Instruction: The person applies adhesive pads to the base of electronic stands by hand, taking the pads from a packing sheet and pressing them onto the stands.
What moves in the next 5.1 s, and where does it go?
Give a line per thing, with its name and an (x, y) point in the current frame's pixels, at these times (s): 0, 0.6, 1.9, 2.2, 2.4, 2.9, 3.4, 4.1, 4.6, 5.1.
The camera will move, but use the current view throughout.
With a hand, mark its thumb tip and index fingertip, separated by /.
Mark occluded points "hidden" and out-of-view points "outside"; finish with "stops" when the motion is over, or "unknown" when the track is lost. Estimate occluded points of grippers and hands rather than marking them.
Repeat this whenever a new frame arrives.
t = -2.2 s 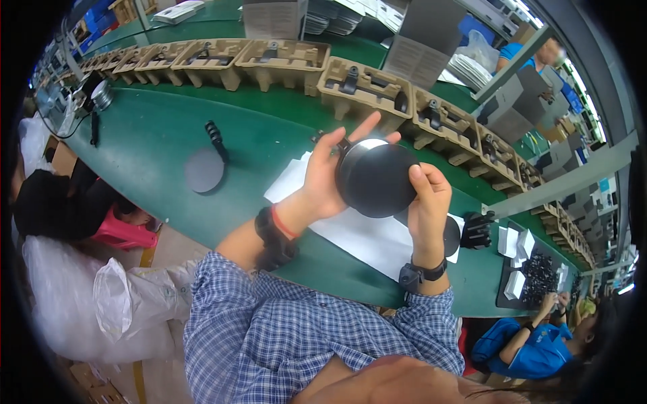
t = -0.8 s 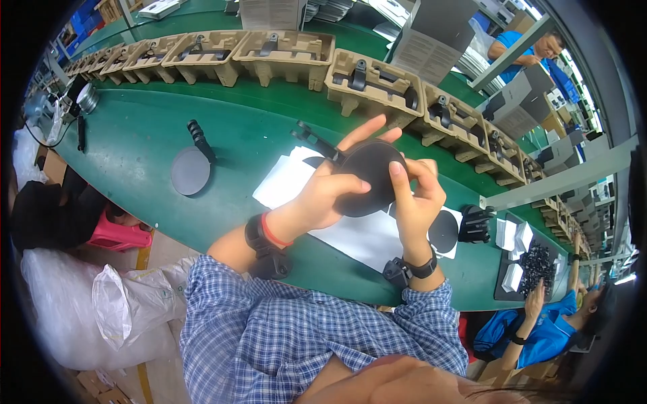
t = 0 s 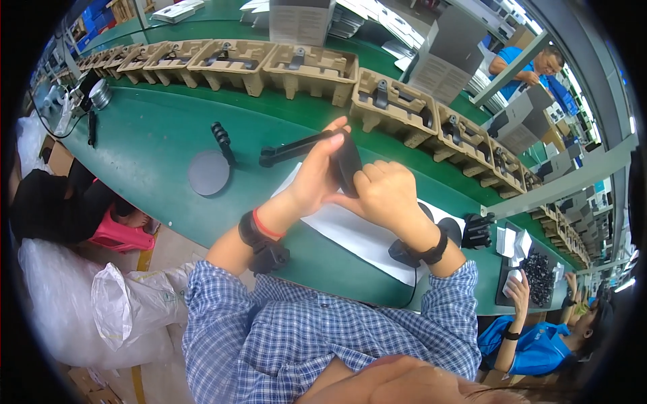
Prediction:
black stand with round base: (345, 165) (356, 74) hidden hidden hidden (373, 79) stops
round black adhesive pad: (349, 165) (357, 74) hidden hidden hidden hidden hidden hidden hidden hidden
empty white backing sheet: (359, 232) (359, 232) (423, 327) (412, 335) (399, 317) (426, 331) hidden hidden hidden hidden
black stand with round base: (209, 173) (209, 173) (209, 173) (209, 173) (209, 173) (209, 173) (209, 173) (209, 173) (198, 161) (336, 157)
round black adhesive pad: hidden hidden (437, 232) (437, 232) (437, 232) (437, 232) (431, 241) (452, 192) (355, 178) (353, 164)
left hand: (334, 134)/(346, 122) (275, 142)/(283, 141) (389, 274)/(403, 255) (399, 233)/(403, 222) (400, 234)/(407, 218) (385, 239)/(404, 195) (383, 240)/(399, 198) (247, 175)/(238, 169) (211, 170)/(198, 138) (308, 110)/(355, 103)
right hand: (339, 186)/(371, 185) (351, 64)/(367, 71) (442, 323)/(446, 314) (402, 335)/(403, 334) (401, 313)/(396, 319) (462, 301)/(459, 303) (422, 228)/(437, 222) (471, 219)/(478, 215) (379, 175)/(385, 165) (382, 154)/(378, 150)

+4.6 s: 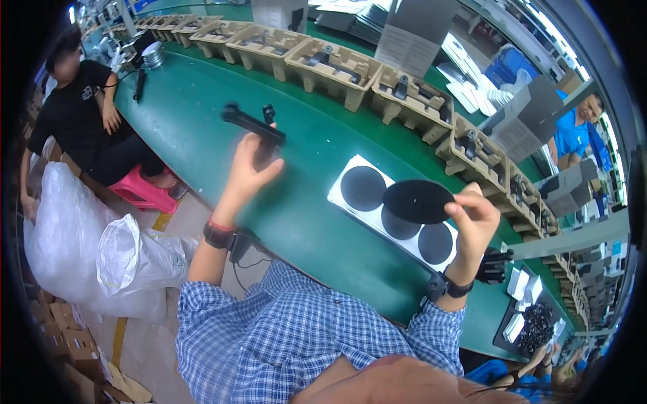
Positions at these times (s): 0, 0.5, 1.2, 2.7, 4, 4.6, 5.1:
black stand with round base: (263, 149) (410, 180) (403, 176) (373, 110) (371, 83) stops
round black adhesive pad: (418, 202) (416, 187) (407, 181) (379, 115) hidden hidden hidden
round black adhesive pad: (436, 243) (436, 243) (436, 243) (436, 243) (436, 243) (408, 232) (448, 223)
left hand: (276, 162)/(268, 127) (394, 129)/(433, 131) (389, 131)/(429, 131) (315, 114)/(340, 118) (334, 168)/(340, 153) (341, 208)/(356, 199) (286, 161)/(280, 148)
right hand: (443, 204)/(451, 196) (449, 185)/(445, 180) (439, 179)/(438, 178) (379, 113)/(403, 130) (377, 106)/(385, 102) (400, 218)/(411, 207) (453, 217)/(456, 209)

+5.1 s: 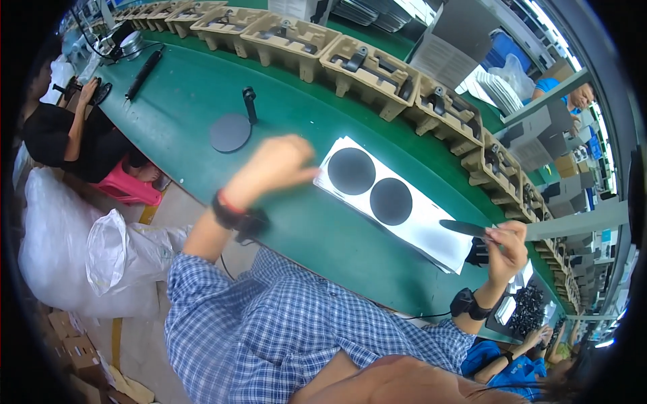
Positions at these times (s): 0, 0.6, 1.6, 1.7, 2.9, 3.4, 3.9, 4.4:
black stand with round base: (229, 132) (228, 129) (390, 157) (389, 157) (366, 150) (351, 127) (339, 50) (337, 48)
round black adhesive pad: (465, 228) (394, 219) (392, 166) (392, 165) (370, 162) (355, 135) (348, 57) hidden
left hand: (312, 172)/(303, 156) (245, 128)/(235, 108) (380, 108)/(421, 117) (379, 107)/(420, 116) (349, 155)/(402, 121) (338, 87)/(377, 92) (257, 88)/(269, 91) (244, 81)/(252, 82)
right hand: (485, 237)/(492, 232) (425, 219)/(434, 208) (426, 157)/(424, 153) (424, 156)/(423, 152) (402, 150)/(419, 145) (364, 159)/(401, 165) (338, 43)/(358, 65) (331, 52)/(342, 60)

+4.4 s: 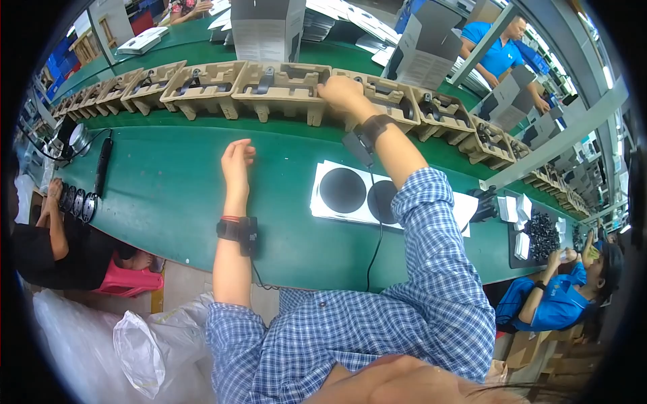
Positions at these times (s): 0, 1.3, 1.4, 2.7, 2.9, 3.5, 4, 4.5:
left hand: (242, 141)/(250, 140) (228, 118)/(232, 118) (230, 117)/(235, 117) (237, 123)/(241, 123) (238, 120)/(242, 120) (241, 121)/(244, 120) (235, 126)/(239, 124) (251, 155)/(250, 153)
right hand: (320, 86)/(329, 91) outside outside outside outside outside (421, 397)/(421, 397) (483, 274)/(486, 271)

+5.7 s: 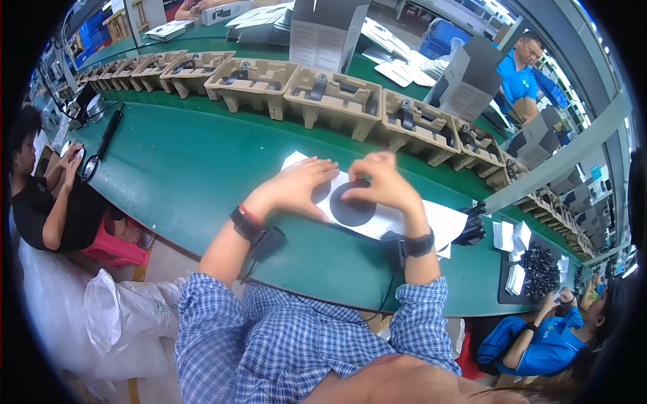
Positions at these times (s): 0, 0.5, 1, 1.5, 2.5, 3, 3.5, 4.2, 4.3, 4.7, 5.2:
round black adhesive pad: (353, 204) (429, 148) (382, 166) (369, 167) (327, 197) (318, 193) (294, 188) stops
left hand: (323, 220)/(337, 170) (318, 220)/(334, 178) (310, 217)/(326, 176) unknown
right hand: (347, 193)/(356, 182) (451, 145)/(456, 138) (395, 153)/(399, 148) (381, 154)/(387, 150) (321, 176)/(327, 175) (311, 174)/(320, 173) (338, 165)/(350, 143) (438, 190)/(454, 189) (442, 189)/(454, 189) (350, 169)/(347, 153) (273, 203)/(237, 208)

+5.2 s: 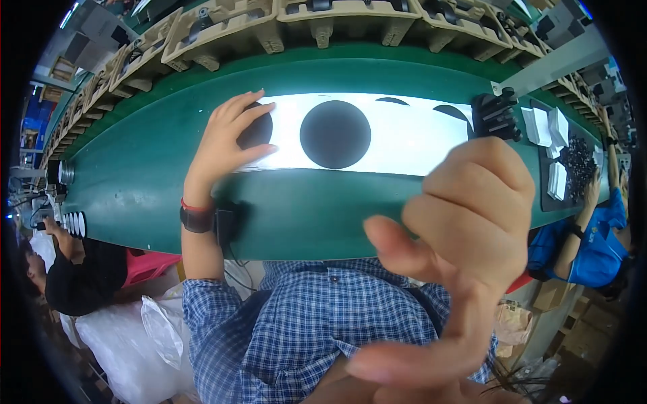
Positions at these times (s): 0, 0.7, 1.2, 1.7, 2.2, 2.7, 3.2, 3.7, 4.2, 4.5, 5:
right hand: (355, 224)/(325, 319) (411, 172)/(374, 295) (359, 179)/(386, 156) (380, 129)/(398, 116) (384, 132)/(393, 114) (377, 135)/(384, 114) (368, 137)/(379, 115) (338, 132)/(341, 107) (363, 116)/(353, 118) (398, 139)/(391, 138) (370, 177)/(373, 175)

